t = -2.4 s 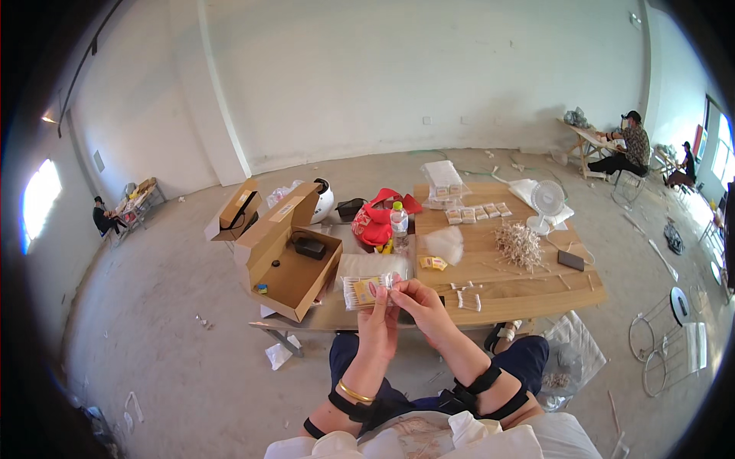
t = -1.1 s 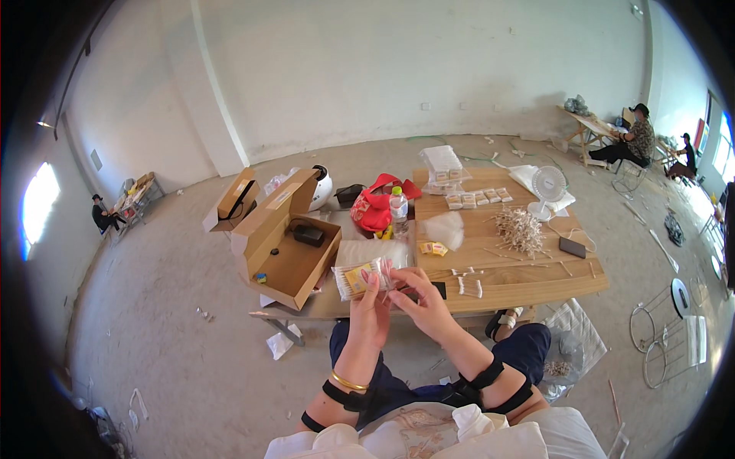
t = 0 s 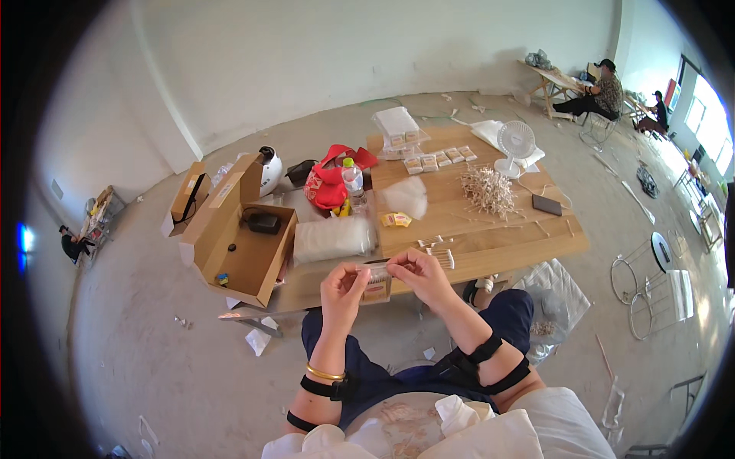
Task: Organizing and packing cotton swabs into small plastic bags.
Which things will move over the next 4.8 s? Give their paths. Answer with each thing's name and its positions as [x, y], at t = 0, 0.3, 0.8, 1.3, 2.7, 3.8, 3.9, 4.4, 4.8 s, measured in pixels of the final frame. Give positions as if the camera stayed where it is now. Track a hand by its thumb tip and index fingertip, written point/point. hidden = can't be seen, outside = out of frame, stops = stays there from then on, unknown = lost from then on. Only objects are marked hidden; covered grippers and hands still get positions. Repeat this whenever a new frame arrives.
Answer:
filled cotton swab packet: [374, 282] [387, 274] [390, 266] [392, 272] [441, 156] [439, 148] stops
left hand: [366, 273]/[366, 272] [377, 270]/[376, 268] [385, 270]/[382, 272] [391, 277]/[382, 277] [419, 278]/[417, 278] [419, 279]/[416, 277] [420, 278]/[418, 276] [431, 276]/[428, 277] [428, 270]/[423, 270]
right hand: [389, 269]/[388, 267] [395, 267]/[396, 264] [396, 269]/[397, 266] [399, 278]/[407, 279] [448, 169]/[456, 168] [435, 184]/[431, 169] [438, 184]/[433, 164] [456, 174]/[454, 165] [530, 267]/[527, 265]

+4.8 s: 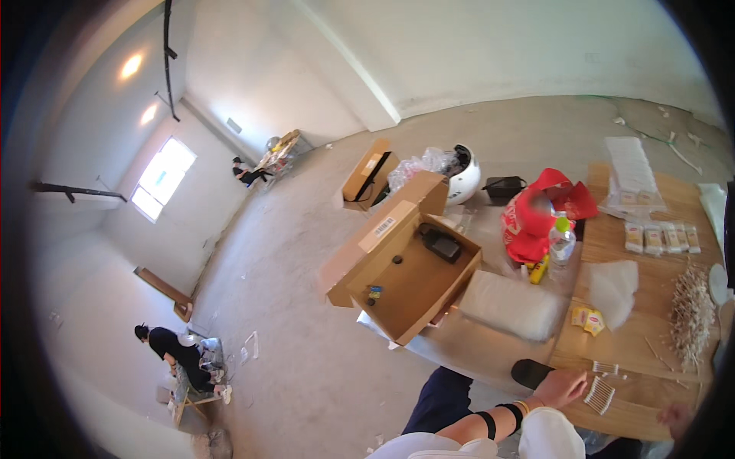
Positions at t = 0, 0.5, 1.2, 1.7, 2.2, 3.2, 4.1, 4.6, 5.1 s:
left hand: [579, 383]/[575, 381] [574, 379]/[570, 377] [572, 379]/[568, 377] [572, 381]/[569, 377] [576, 379]/[574, 373] [581, 380]/[578, 375] [528, 404]/[528, 401] [547, 403]/[551, 391] [590, 395]/[595, 362]
right hand: [661, 415]/[661, 410] [623, 447]/[630, 438] [630, 458]/[637, 448] [633, 458]/[642, 448] [605, 416]/[610, 405] [598, 420]/[603, 409] [651, 444]/[656, 438] [611, 402]/[612, 398] [625, 375]/[626, 366]

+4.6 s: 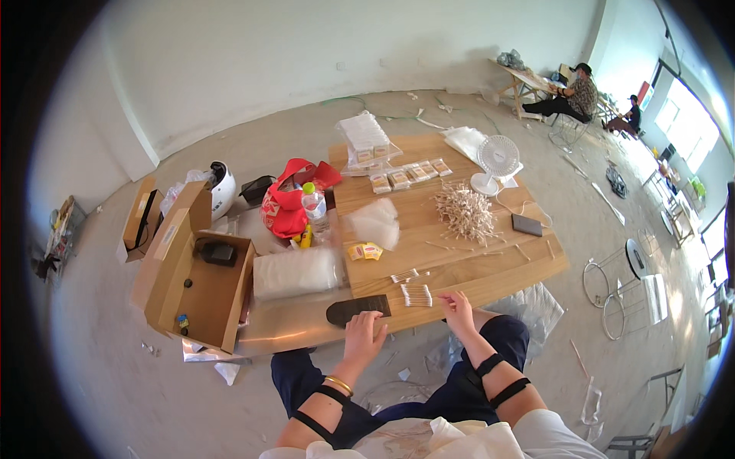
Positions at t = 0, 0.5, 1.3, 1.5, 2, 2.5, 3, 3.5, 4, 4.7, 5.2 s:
left hand: [383, 327]/[378, 317] [418, 305]/[402, 281] [424, 308]/[409, 282] [424, 308]/[411, 283] [422, 307]/[412, 281] [421, 310]/[414, 283] [423, 310]/[416, 284] [402, 309]/[387, 284] [413, 314]/[398, 286] [413, 306]/[394, 282] [408, 316]/[398, 289]
right hand: [441, 299]/[440, 296] [438, 278]/[434, 272] [421, 282]/[416, 275] [419, 283]/[415, 275] [412, 284]/[408, 274] [412, 285]/[407, 277] [418, 285]/[413, 277] [434, 290]/[432, 277] [415, 301]/[418, 277] [409, 298]/[411, 276] [408, 284]/[408, 279]

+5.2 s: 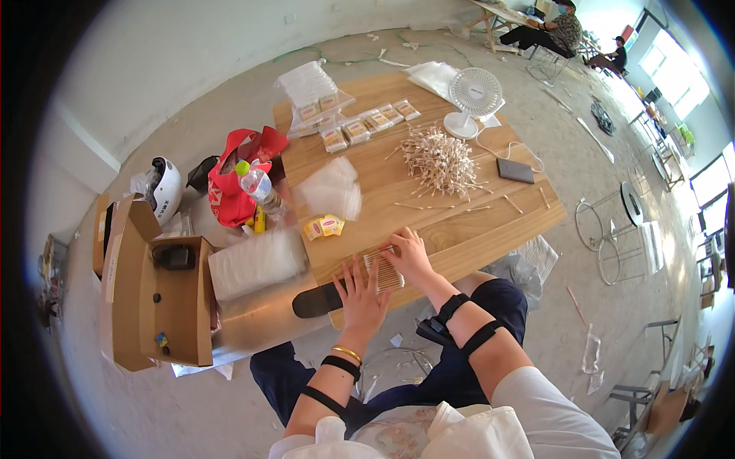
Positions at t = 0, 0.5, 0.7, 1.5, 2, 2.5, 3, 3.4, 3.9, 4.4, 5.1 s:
row of aligned cotton swabs: [385, 273] [386, 273] [385, 274] [389, 277] [386, 279] [376, 280] [370, 286] [369, 285] [369, 285] [369, 285] hidden
small bunch of cotton swabs: [379, 255] [382, 255] [381, 255] [398, 229] stops
right hand: [385, 254]/[384, 247] [383, 258]/[383, 251] [385, 261]/[383, 252] [406, 236]/[407, 223] [397, 267]/[393, 249] [385, 292]/[388, 258] [371, 302]/[379, 264] unknown

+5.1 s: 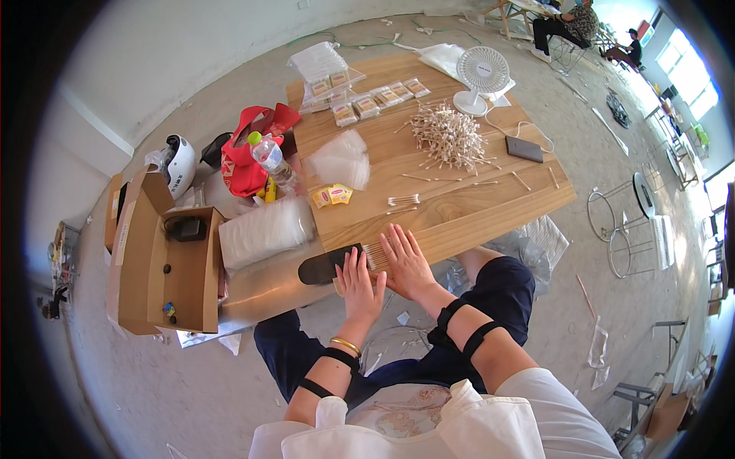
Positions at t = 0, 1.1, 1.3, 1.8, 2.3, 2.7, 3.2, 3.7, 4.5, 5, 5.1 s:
yellow paper label: [323, 197] [321, 199] [333, 197] [335, 195] [341, 239] [375, 255] [377, 252] stops
small clear plastic bag: hidden hidden hidden hidden hidden hidden hidden [339, 161] [335, 157] [298, 242] [289, 262]

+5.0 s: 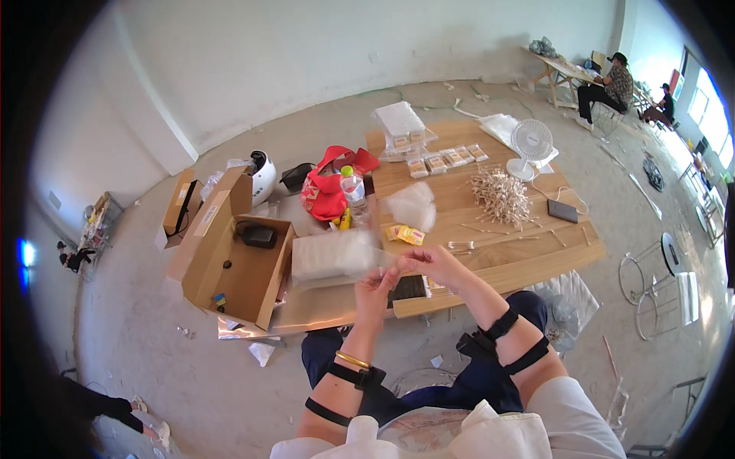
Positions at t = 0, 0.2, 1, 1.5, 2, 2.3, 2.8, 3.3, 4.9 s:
row of aligned cotton swabs: [438, 285] [438, 285] [438, 285] [438, 285] [438, 285] [438, 285] [436, 285] [437, 287] [390, 292]
yellow paper label: [439, 282] [439, 282] [439, 282] [439, 282] [439, 282] [439, 282] [438, 281] [437, 282] [389, 289]
small clear plastic bag: [377, 260] [367, 274] [390, 308] [386, 316] [361, 298] [378, 293] [386, 293] [378, 292] [373, 296]
left hand: [396, 268]/[399, 271] [390, 271]/[394, 278] [407, 327]/[395, 286] [398, 329]/[387, 300] [372, 311]/[362, 286] [383, 309]/[379, 279] [390, 307]/[387, 273] [449, 308]/[428, 279] [368, 281]/[368, 291]
right hand: [401, 265]/[400, 267] [398, 279]/[395, 279] [396, 313]/[397, 305] [395, 313]/[399, 310] [410, 323]/[411, 324] [410, 333]/[411, 335] [440, 302]/[448, 273] [434, 308]/[443, 274] [389, 309]/[409, 274]

